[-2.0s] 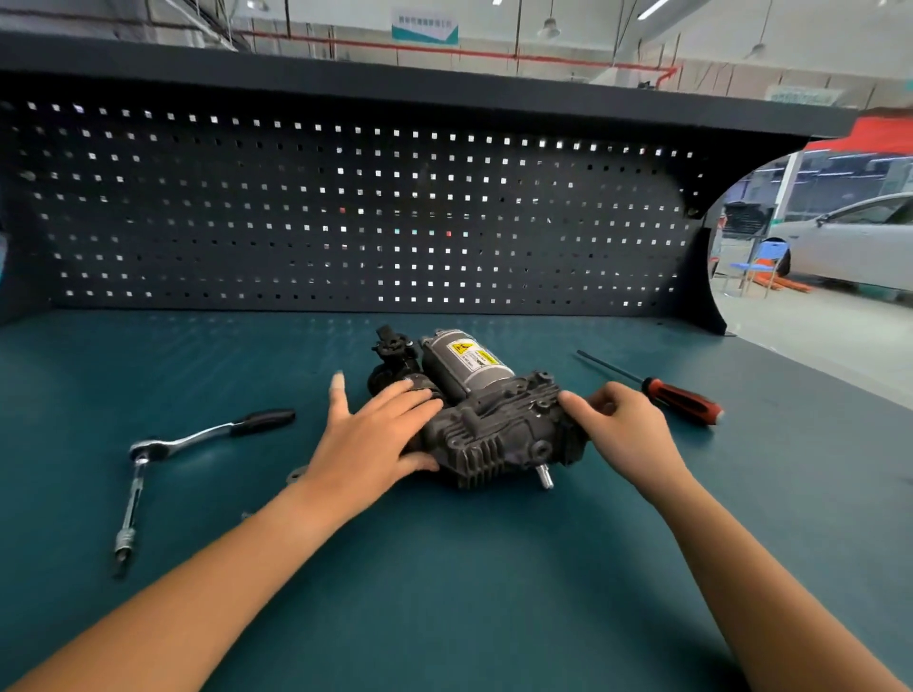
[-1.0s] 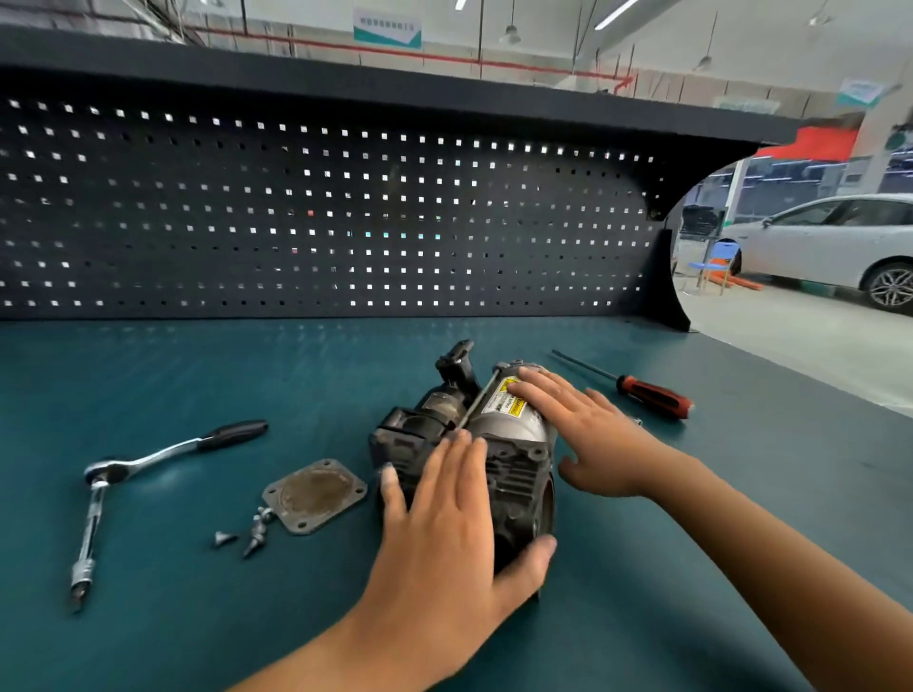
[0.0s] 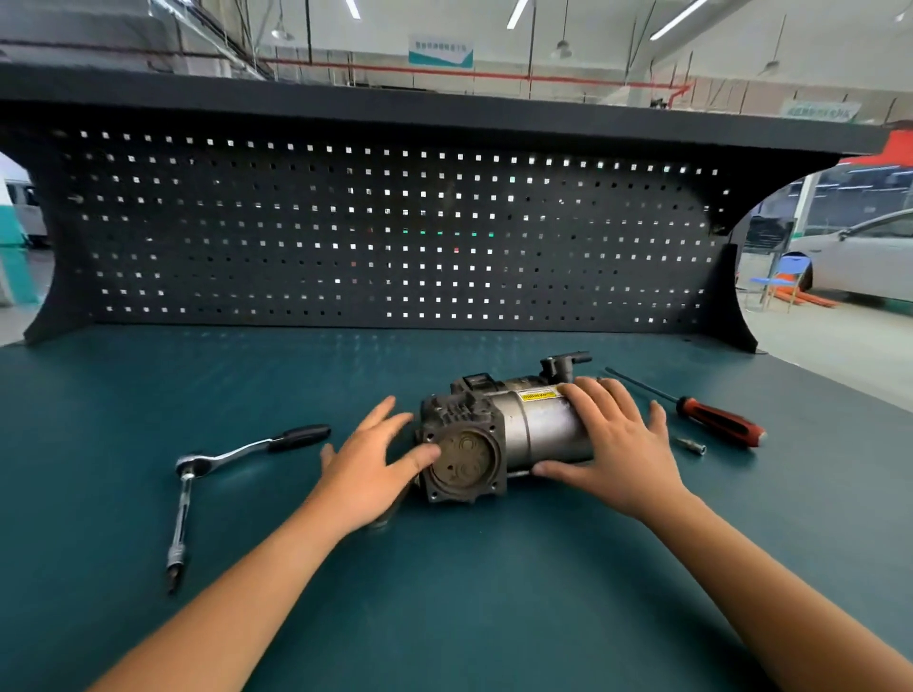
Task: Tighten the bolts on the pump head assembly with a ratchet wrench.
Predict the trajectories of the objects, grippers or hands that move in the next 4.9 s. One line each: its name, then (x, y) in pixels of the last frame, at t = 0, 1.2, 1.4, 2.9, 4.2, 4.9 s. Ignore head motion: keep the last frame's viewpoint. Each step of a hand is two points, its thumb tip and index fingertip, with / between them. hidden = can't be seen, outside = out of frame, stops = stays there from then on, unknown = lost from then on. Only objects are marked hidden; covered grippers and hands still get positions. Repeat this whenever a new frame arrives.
ratchet wrench with extension: (228, 457) (220, 323) (280, 348) (416, 610) (392, 515) (381, 505)
socket with dark bit: (174, 574) (346, 429) (392, 443) (671, 314) hidden (715, 441)
silver bit socket: (690, 445) (690, 445) (690, 445) hidden (624, 395) (540, 431)
left hand: (438, 438)/(413, 401) (224, 339)/(236, 371) (288, 362)/(297, 392) (606, 635)/(611, 546) (490, 533)/(520, 500) (479, 505)/(506, 476)
right hand: (529, 462)/(559, 377) (408, 453)/(399, 499) (382, 431)/(366, 443) (679, 299)/(664, 310) (617, 384)/(603, 399) (534, 417)/(530, 416)

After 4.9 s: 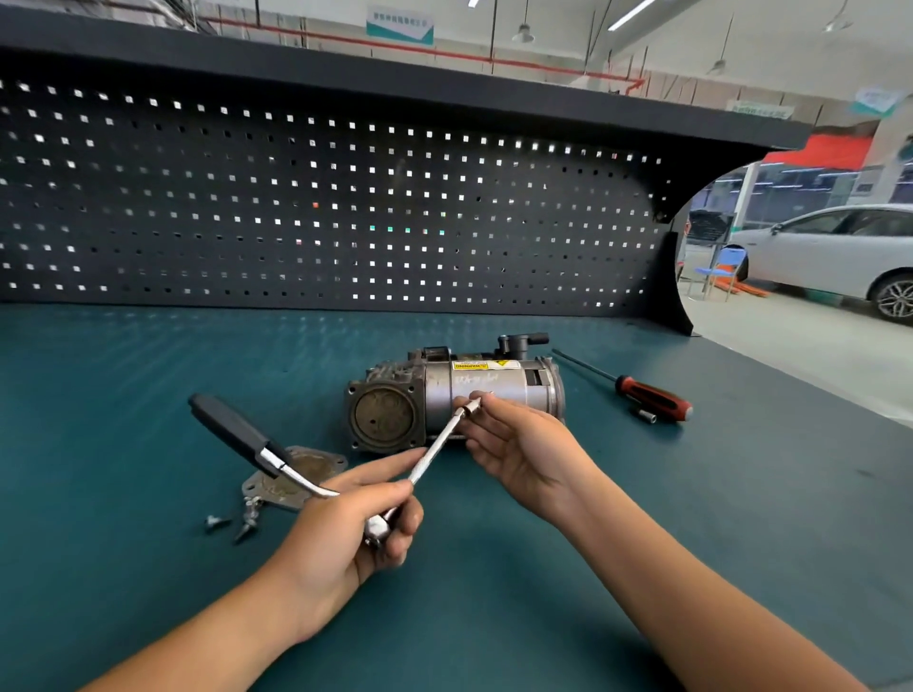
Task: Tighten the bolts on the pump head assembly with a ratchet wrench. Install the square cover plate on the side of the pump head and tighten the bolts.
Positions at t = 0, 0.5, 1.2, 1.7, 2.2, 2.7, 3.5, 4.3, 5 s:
ratchet wrench with extension: (307, 485) (304, 490) (286, 482) (157, 395) (155, 413) (210, 454) (202, 466) stops
square cover plate: (294, 477) (294, 477) (294, 477) (294, 477) (287, 475) (333, 452) (377, 426) (381, 422) (381, 419)
silver bit socket: (472, 407) (471, 408) (456, 407) (318, 288) (190, 373) (100, 433) (98, 447) stops
left hand: (413, 482)/(440, 453) (406, 487)/(440, 458) (399, 491)/(432, 461) (293, 378)/(308, 333) (179, 436)/(177, 448) (210, 453)/(175, 455) (361, 417)/(361, 414) (307, 502)/(308, 476) (273, 477)/(303, 453)
right hand: (472, 394)/(467, 394) (467, 400)/(459, 395) (458, 394)/(447, 401) (392, 459)/(384, 458) (282, 491)/(301, 448) (367, 455)/(385, 466) (391, 504)/(388, 386) (385, 464)/(384, 381) (382, 461)/(385, 379)

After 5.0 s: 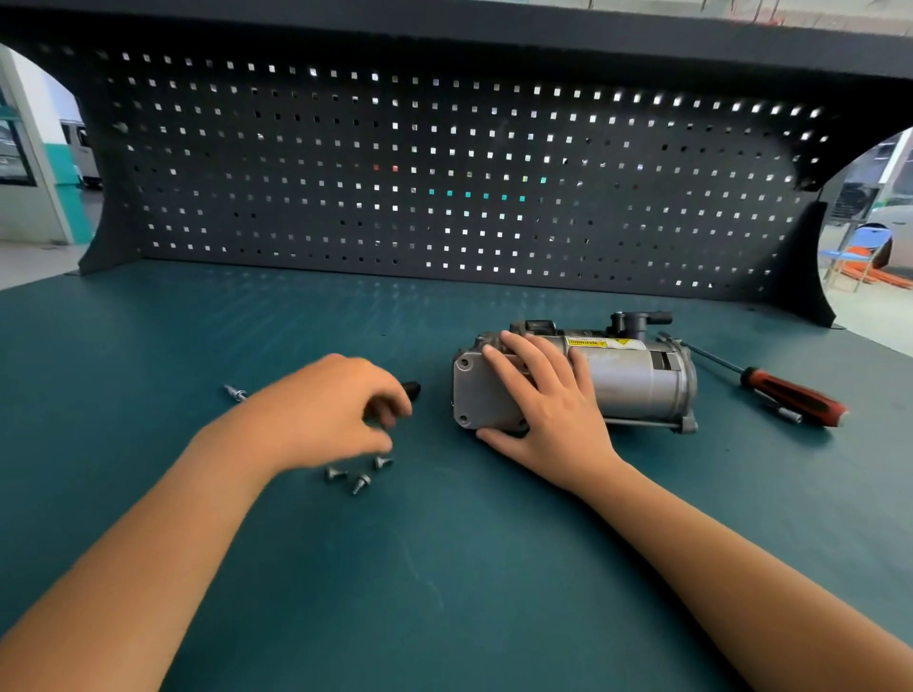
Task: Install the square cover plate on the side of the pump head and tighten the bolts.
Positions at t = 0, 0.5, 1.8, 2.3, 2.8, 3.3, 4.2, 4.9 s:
short silver bolt: (382, 462) hidden (459, 381) (460, 377) (465, 368) (461, 361) stops
left hand: (387, 437)/(414, 417) (400, 461)/(406, 457) (456, 388)/(458, 375) (458, 382)/(454, 378) (462, 371)/(461, 364) (461, 361)/(458, 357) (465, 357)/(463, 349) (459, 352)/(459, 349)
right hand: (485, 433)/(494, 349) (487, 435)/(494, 350) (484, 437)/(494, 358) (483, 437)/(490, 354) (492, 425)/(497, 348) (488, 433)/(495, 350) (500, 426)/(522, 323) (518, 399)/(527, 328)

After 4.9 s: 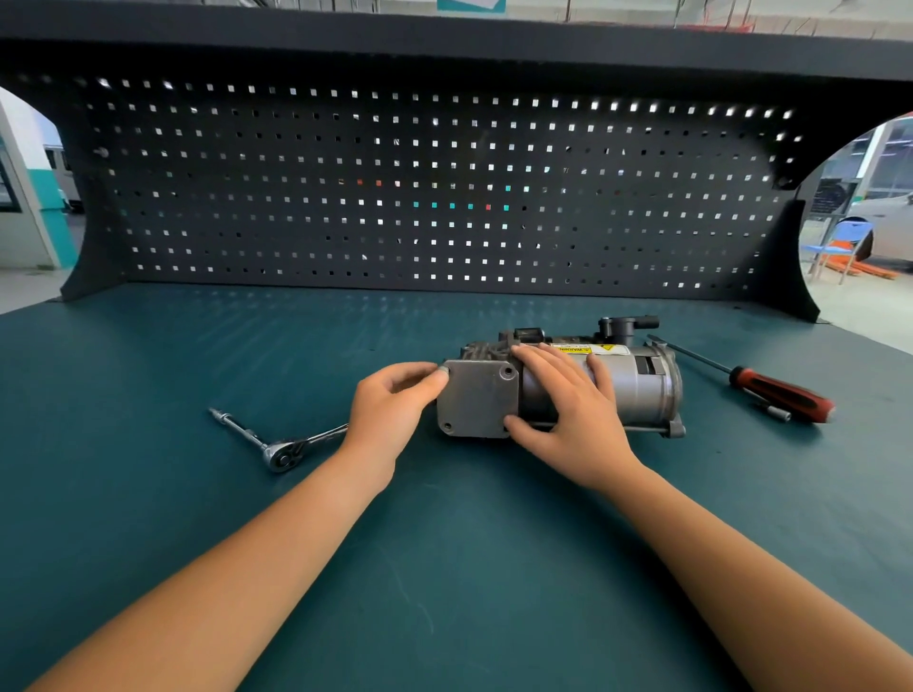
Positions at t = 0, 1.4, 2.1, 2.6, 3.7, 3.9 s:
left hand: (445, 366)/(444, 364) (350, 481)/(353, 489) (489, 384)/(497, 376) (504, 375)/(512, 373) (493, 372)/(502, 369) (494, 371)/(504, 366)
right hand: (506, 411)/(512, 340) (503, 416)/(512, 343) (503, 414)/(512, 343) (506, 412)/(512, 341) (510, 368)/(512, 343) (505, 375)/(510, 338)

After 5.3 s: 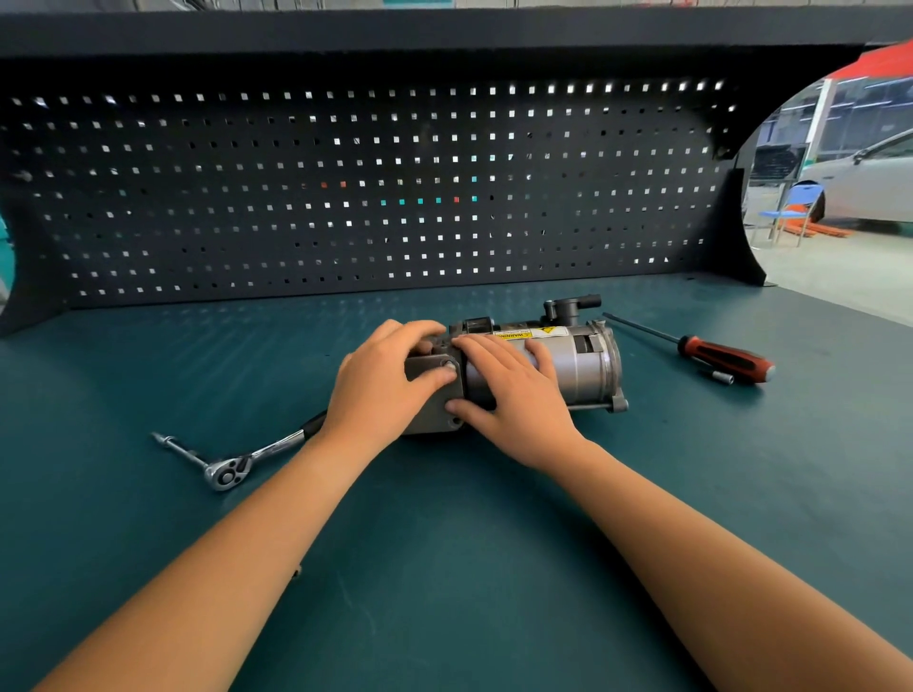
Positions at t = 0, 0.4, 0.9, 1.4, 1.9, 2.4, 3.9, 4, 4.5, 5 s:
square cover plate: (431, 398) (448, 403) (449, 403) (447, 404) (448, 405) (446, 405) (439, 405) (437, 405) (430, 399) (426, 394)
short silver bolt: (389, 374) (389, 374) (389, 374) hidden hidden hidden (365, 392) (368, 392) (382, 386) (389, 374)
left hand: (451, 366)/(446, 326) (447, 365)/(446, 336) (449, 364)/(446, 335) (452, 362)/(447, 337) (450, 367)/(443, 337) (447, 362)/(443, 335) (361, 390)/(362, 392) (365, 391)/(366, 393) (378, 390)/(380, 386) (386, 378)/(387, 377)
right hand: (445, 395)/(452, 330) (439, 414)/(452, 327) (446, 419)/(461, 330) (263, 669)/(312, 601) (303, 600)/(293, 583) (327, 526)/(317, 517) (463, 430)/(428, 354) (460, 430)/(429, 357) (453, 444)/(441, 352) (443, 446)/(448, 354)

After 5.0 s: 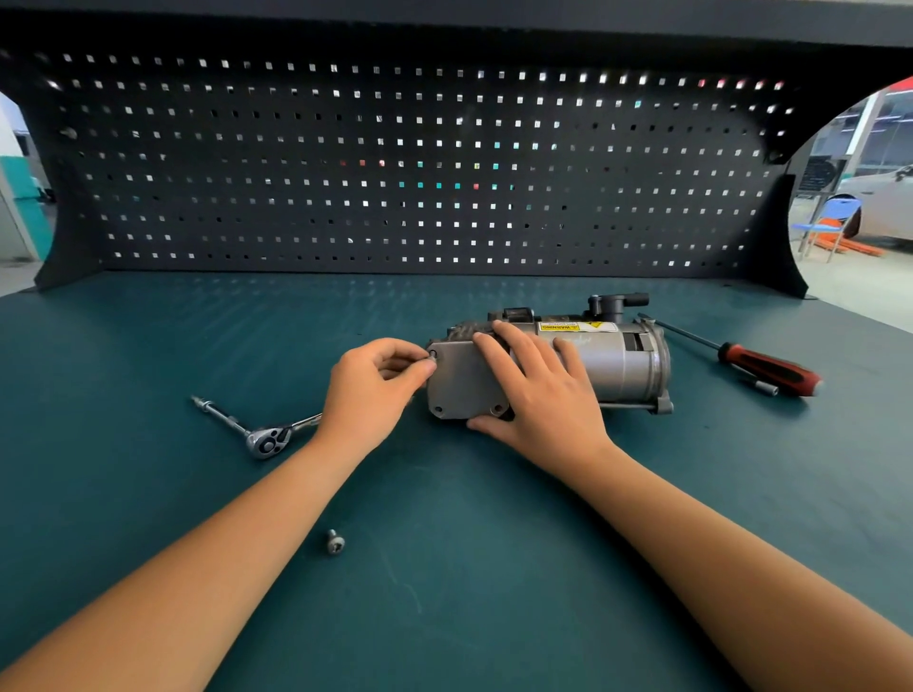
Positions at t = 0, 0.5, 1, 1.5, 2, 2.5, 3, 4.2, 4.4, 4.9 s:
ratchet wrench with extension: (298, 427) (298, 427) (298, 427) (298, 427) (298, 427) (298, 427) (298, 427) (273, 428) (262, 430) (104, 247)
silver bit socket: (203, 404) (203, 404) (203, 404) (203, 404) (203, 404) (203, 404) (203, 404) hidden hidden (303, 363)
left hand: (429, 360)/(433, 359) (434, 347)/(430, 350) (432, 345)/(428, 331) (429, 349)/(418, 353) (426, 354)/(419, 354) (427, 355)/(421, 351) (428, 354)/(419, 354) (323, 423)/(312, 420) (282, 441)/(287, 446) (180, 272)/(199, 291)
right hand: (479, 433)/(492, 342) (476, 435)/(489, 343) (476, 432)/(487, 342) (494, 369)/(501, 347) (493, 361)/(507, 362) (491, 373)/(500, 343) (489, 379)/(504, 339) (301, 480)/(323, 459) (304, 446)/(329, 451) (295, 398)/(326, 409)

